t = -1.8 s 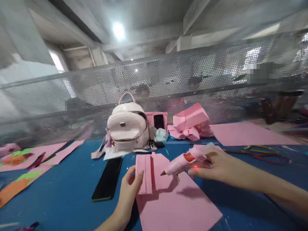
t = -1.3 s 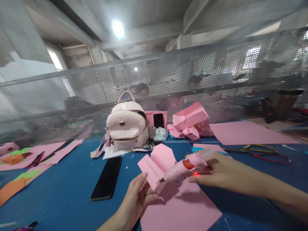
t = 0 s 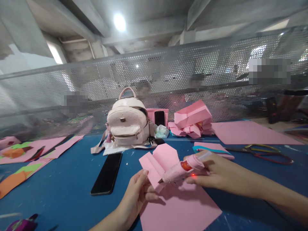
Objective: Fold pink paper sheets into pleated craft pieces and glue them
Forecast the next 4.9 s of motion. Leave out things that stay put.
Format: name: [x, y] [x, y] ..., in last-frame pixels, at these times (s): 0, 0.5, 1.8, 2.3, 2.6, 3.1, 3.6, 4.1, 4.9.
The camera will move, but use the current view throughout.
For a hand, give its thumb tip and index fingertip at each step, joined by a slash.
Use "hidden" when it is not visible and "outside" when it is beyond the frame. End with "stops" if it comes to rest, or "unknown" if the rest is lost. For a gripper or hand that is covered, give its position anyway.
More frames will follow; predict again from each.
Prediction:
pink hot glue gun: [185, 167] [184, 167] [186, 168] [187, 166] [187, 165] [189, 164] [188, 162] [187, 162] [186, 165]
left hand: [149, 170]/[146, 181] [149, 170]/[147, 181] [150, 169]/[153, 177] stops

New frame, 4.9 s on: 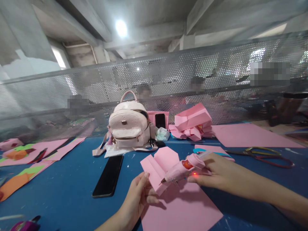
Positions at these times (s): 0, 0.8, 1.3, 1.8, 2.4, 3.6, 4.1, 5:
right hand: [186, 175]/[191, 178] [187, 175]/[189, 178] [186, 175]/[189, 179] [187, 177]/[192, 181] [185, 176]/[188, 178] [186, 180]/[187, 183] [184, 180]/[185, 182] [186, 177]/[188, 181]

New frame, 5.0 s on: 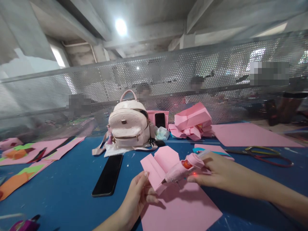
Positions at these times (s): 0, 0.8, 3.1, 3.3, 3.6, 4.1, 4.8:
pink hot glue gun: [186, 167] [186, 166] [264, 168] stops
folded pink paper piece: [158, 167] [158, 167] [158, 165] [159, 166] [155, 169] [159, 174] [159, 174]
left hand: [150, 171]/[156, 178] [150, 172]/[155, 180] [153, 177]/[154, 169] [152, 176]/[154, 170] [150, 175]/[152, 169] [151, 170]/[152, 164] [149, 168]/[150, 162]

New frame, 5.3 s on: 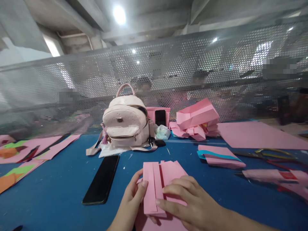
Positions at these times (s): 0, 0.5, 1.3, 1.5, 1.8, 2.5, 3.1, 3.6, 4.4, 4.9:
folded pink paper piece: [159, 184] [160, 184] [160, 185] [160, 184] [160, 184] [161, 185] [160, 186] [161, 186] [162, 193] [170, 207]
left hand: [148, 178]/[149, 169] [149, 177]/[149, 169] [150, 177]/[149, 170] [151, 178]/[149, 170] [150, 178]/[149, 170] [151, 180]/[149, 170] [150, 180]/[149, 169] [151, 180]/[149, 170] [157, 193]/[154, 171] [161, 204]/[164, 180]
right hand: [180, 208]/[158, 202] [174, 207]/[158, 202] [176, 211]/[156, 210] [176, 211]/[156, 209] [175, 212]/[156, 209] [176, 214]/[156, 214] [176, 213]/[155, 212] [177, 216]/[154, 216] [182, 212]/[158, 199] [177, 185]/[175, 186]

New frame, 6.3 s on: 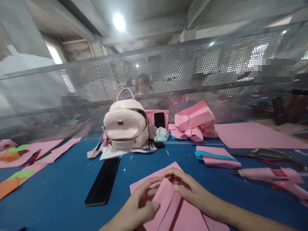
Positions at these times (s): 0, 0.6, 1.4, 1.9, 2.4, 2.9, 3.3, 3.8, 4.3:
folded pink paper piece: [168, 206] [167, 195] [165, 193] [164, 193] [166, 195] [168, 197] [168, 198] [167, 197] [167, 195]
left hand: [159, 202]/[165, 178] [152, 187]/[156, 169] [150, 177]/[156, 174] unknown
right hand: [172, 185]/[162, 177] [175, 171]/[170, 165] [174, 172]/[170, 164] [175, 170]/[168, 164] [174, 170]/[168, 168] [174, 169]/[168, 167] [175, 170]/[167, 171] [174, 171]/[167, 169] [175, 170]/[168, 166]

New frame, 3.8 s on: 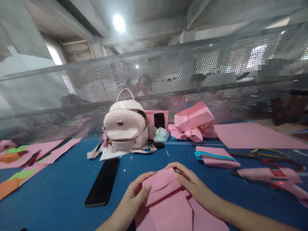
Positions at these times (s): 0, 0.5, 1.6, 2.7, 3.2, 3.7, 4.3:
folded pink paper piece: [167, 198] [167, 196] [168, 196] [178, 204] [180, 207] stops
left hand: [150, 183]/[155, 173] [149, 180]/[155, 173] [152, 187]/[156, 175] [162, 227]/[170, 219] outside outside/[168, 228] [161, 229]/[170, 224]
right hand: [174, 171]/[166, 169] [174, 170]/[168, 166] [175, 167]/[168, 167] [173, 171]/[169, 182] [173, 175]/[172, 187] [173, 172]/[169, 181] [174, 170]/[169, 180]

